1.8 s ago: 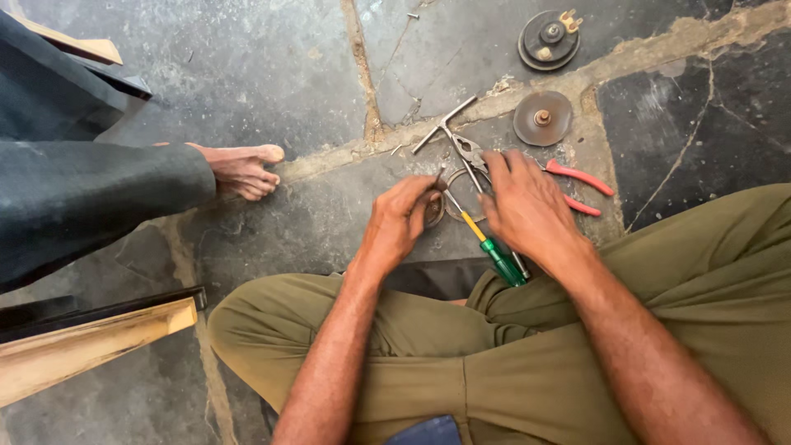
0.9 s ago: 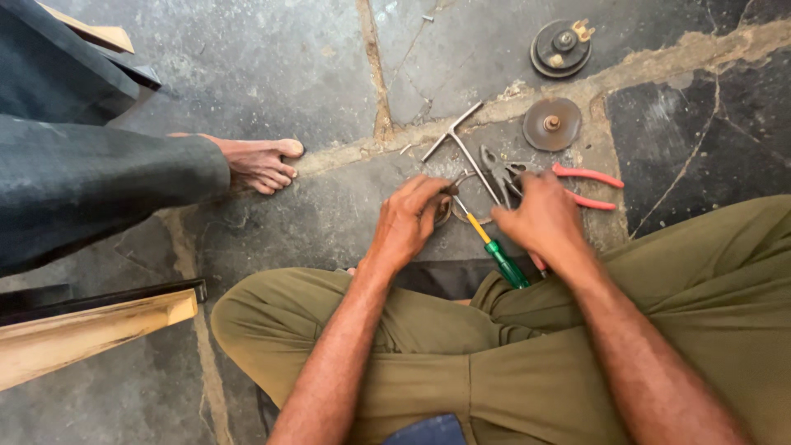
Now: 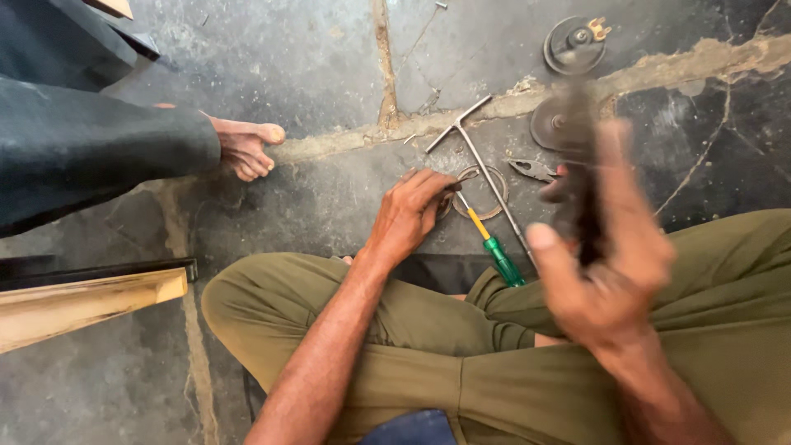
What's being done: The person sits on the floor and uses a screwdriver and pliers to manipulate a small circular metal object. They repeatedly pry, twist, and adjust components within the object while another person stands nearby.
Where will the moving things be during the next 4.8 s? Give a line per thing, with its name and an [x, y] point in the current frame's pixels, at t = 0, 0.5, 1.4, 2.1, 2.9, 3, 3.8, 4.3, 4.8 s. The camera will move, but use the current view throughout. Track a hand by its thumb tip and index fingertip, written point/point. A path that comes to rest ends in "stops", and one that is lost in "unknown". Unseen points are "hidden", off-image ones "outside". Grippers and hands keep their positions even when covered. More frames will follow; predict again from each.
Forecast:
round rusty metal housing: [439, 204] [442, 205] [440, 205] [428, 176] [423, 206] [425, 209] [423, 232] [426, 238] [387, 206]
thin metal rod tool: [459, 182] [465, 182] [464, 185] hidden hidden [446, 192] [455, 231] [453, 244] [430, 226]
pliers with one red grip and one bare handle: [581, 173] [596, 166] [559, 168] [503, 167] stops
left hand: [442, 199]/[453, 184] [443, 201]/[454, 187] [438, 205]/[450, 192] [427, 202]/[422, 150] [410, 190]/[423, 175] [410, 193]/[428, 183] [412, 204]/[441, 200] [423, 195]/[444, 210] [364, 158]/[387, 177]
right hand: [540, 229]/[611, 142] [553, 236]/[637, 150] [522, 226]/[564, 151] [483, 215]/[521, 143] [458, 210]/[435, 183] [484, 206]/[462, 175] [484, 224]/[502, 210] [471, 230]/[499, 219] [459, 240]/[465, 229]

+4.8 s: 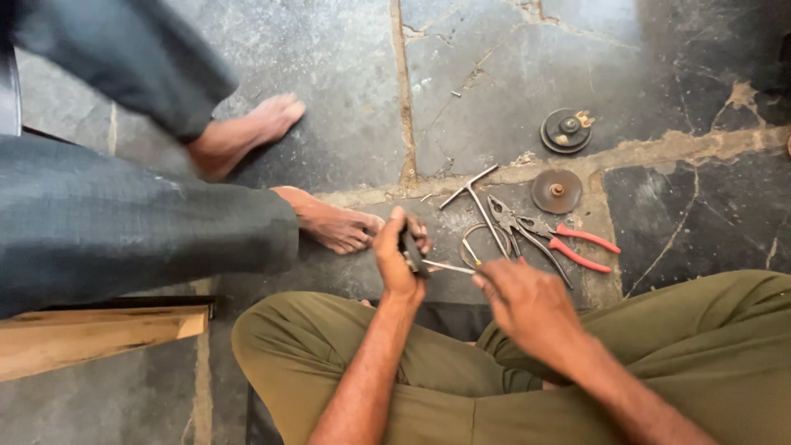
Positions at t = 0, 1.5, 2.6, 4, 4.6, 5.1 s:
round rusty metal housing: [412, 251] [413, 259] [417, 245] [445, 232] [451, 256] [448, 252]
thin metal rod tool: [452, 268] [427, 277] [434, 275] [510, 200] [489, 251] [473, 254]
left hand: [394, 209]/[413, 226] [355, 209]/[410, 228] [358, 217]/[410, 219] [432, 234]/[432, 206] [444, 241]/[436, 224] [434, 244]/[433, 230]
right hand: [478, 281]/[483, 272] [481, 330]/[451, 275] [457, 308]/[447, 274] [531, 235]/[530, 215] [513, 263]/[502, 248] [498, 280]/[489, 263]

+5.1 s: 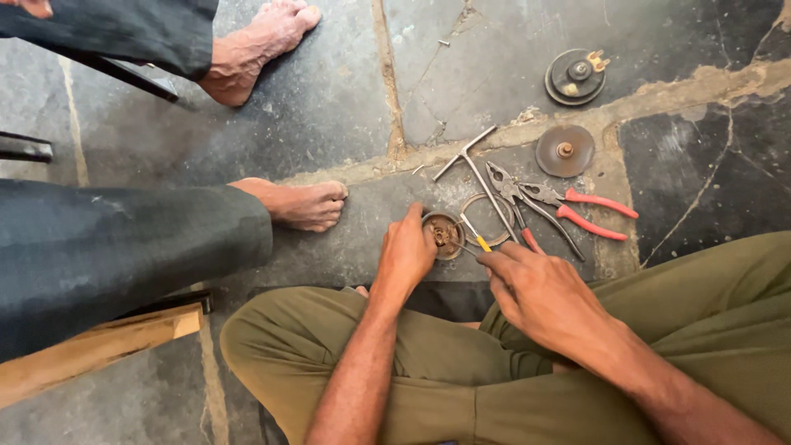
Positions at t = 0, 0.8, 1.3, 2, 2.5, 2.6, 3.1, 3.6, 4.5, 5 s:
round rusty metal housing: [441, 235] [442, 235] [440, 238] [440, 230] [434, 232] [436, 234] [438, 236] [416, 231] [433, 236] [435, 236]
thin metal rod tool: [467, 250] [474, 247] [473, 249] [482, 255] [469, 253] [465, 254] [472, 243] [454, 230] [460, 233] [450, 220]
left hand: [425, 227]/[424, 211] [426, 229]/[428, 207] [447, 252]/[420, 207] [450, 252]/[450, 232] [444, 253]/[444, 236] [443, 258]/[441, 228] [447, 261]/[437, 218] [450, 246]/[463, 228] [438, 241]/[452, 227] [431, 233]/[443, 218]
right hand: [496, 279]/[485, 258] [491, 283]/[480, 260] [486, 282]/[478, 261] [473, 281]/[480, 232] [490, 283]/[488, 245] [484, 279]/[478, 250] [510, 255]/[492, 230] [487, 252]/[461, 222] [516, 236]/[543, 219] [525, 234]/[549, 214]

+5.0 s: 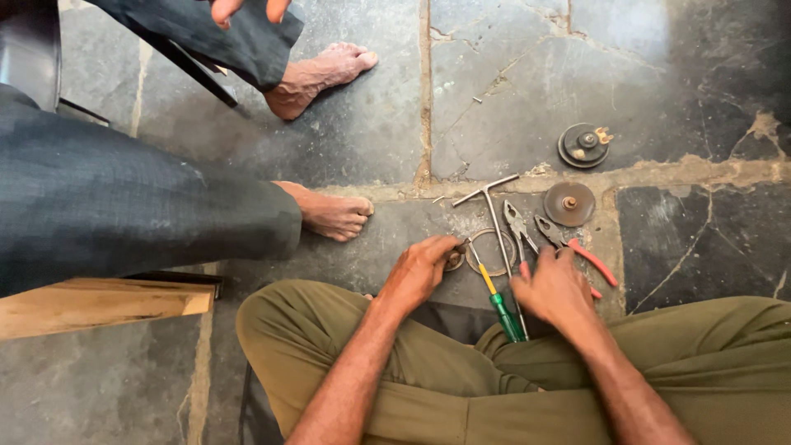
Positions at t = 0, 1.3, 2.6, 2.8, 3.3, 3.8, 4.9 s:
round rusty metal housing: [450, 256] [443, 257] [430, 248] [433, 253] [438, 250] [412, 261] [411, 237]
thin metal rod tool: [465, 244] [467, 246] [476, 239] [473, 244] [474, 260] [449, 276] [440, 266]
pliers with one red grip and one bare handle: [520, 234] [547, 266] [521, 233] stops
left hand: [446, 253]/[459, 241] [444, 256]/[455, 249] [443, 264]/[449, 239] [448, 275]/[454, 240] [448, 263]/[431, 212] [361, 214]/[419, 235] [388, 200]/[422, 204]
right hand: [524, 272]/[547, 256] [511, 295]/[531, 238] [510, 269]/[550, 207] [484, 276]/[493, 228] [498, 281]/[503, 277] [480, 290]/[480, 295] [474, 306]/[470, 288]

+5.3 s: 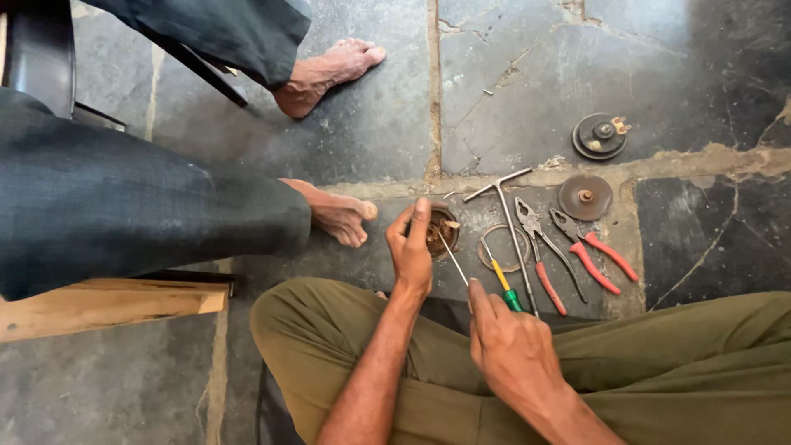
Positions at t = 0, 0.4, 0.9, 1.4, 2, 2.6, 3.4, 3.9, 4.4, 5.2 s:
round rusty metal housing: [436, 230] [475, 262] [472, 280] [464, 246] [468, 224] [449, 229] [462, 239] [446, 243] [458, 236] [486, 251]
thin metal rod tool: [454, 260] [522, 276] [516, 275] [487, 263] [493, 252] [468, 254] [482, 259] [470, 260] [485, 253] [523, 282]
left hand: [422, 202]/[442, 208] [491, 242]/[486, 254] [484, 245]/[493, 276] [459, 219]/[462, 237] [451, 203]/[461, 205] [424, 201]/[445, 212] [449, 210]/[460, 228] [428, 205]/[451, 223] [462, 242]/[467, 224] [469, 259]/[480, 237]
right hand: [476, 314]/[475, 283] [557, 291]/[547, 267] [533, 274]/[559, 261] [528, 305]/[523, 276] [517, 278]/[514, 274] [486, 292]/[484, 283] [504, 290]/[507, 285] [490, 292]/[499, 292] [507, 280]/[506, 279] [521, 274]/[506, 260]

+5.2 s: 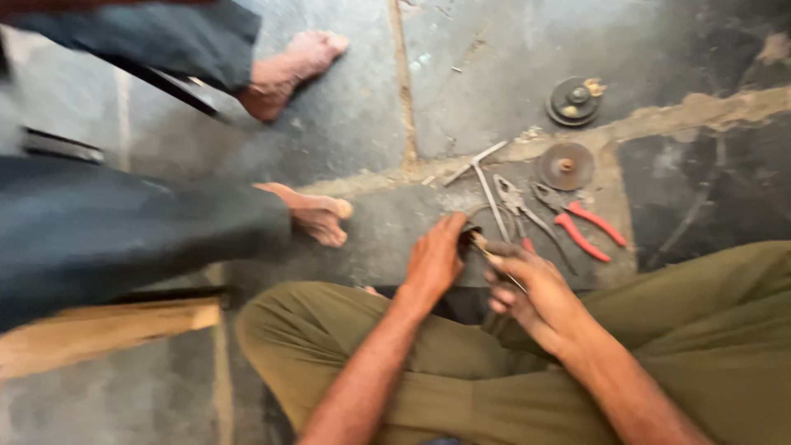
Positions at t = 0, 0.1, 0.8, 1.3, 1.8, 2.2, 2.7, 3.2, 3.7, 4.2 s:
round rusty metal housing: [467, 240] [466, 245] [460, 233] [461, 232] [460, 233] [455, 250] [464, 239] [456, 231] [452, 234] [466, 235]
thin metal rod tool: [502, 271] [506, 269] [529, 221] [469, 216] [457, 210] [458, 226] [459, 245] [460, 262] [464, 256] [489, 247]
left hand: [451, 250]/[459, 226] [450, 255]/[460, 230] [452, 241]/[452, 223] [452, 242]/[457, 215] [452, 242]/[458, 217] [450, 258]/[449, 237] [460, 248]/[453, 234] [452, 241]/[450, 227] [453, 243]/[454, 226] [457, 242]/[455, 204]
right hand: [499, 262]/[485, 249] [500, 255]/[483, 245] [576, 206]/[564, 205] [477, 214]/[476, 205] [463, 214]/[461, 206] [447, 247]/[448, 234] [469, 279]/[462, 258] [473, 330]/[465, 297] [499, 294]/[471, 270] [495, 256]/[496, 243]

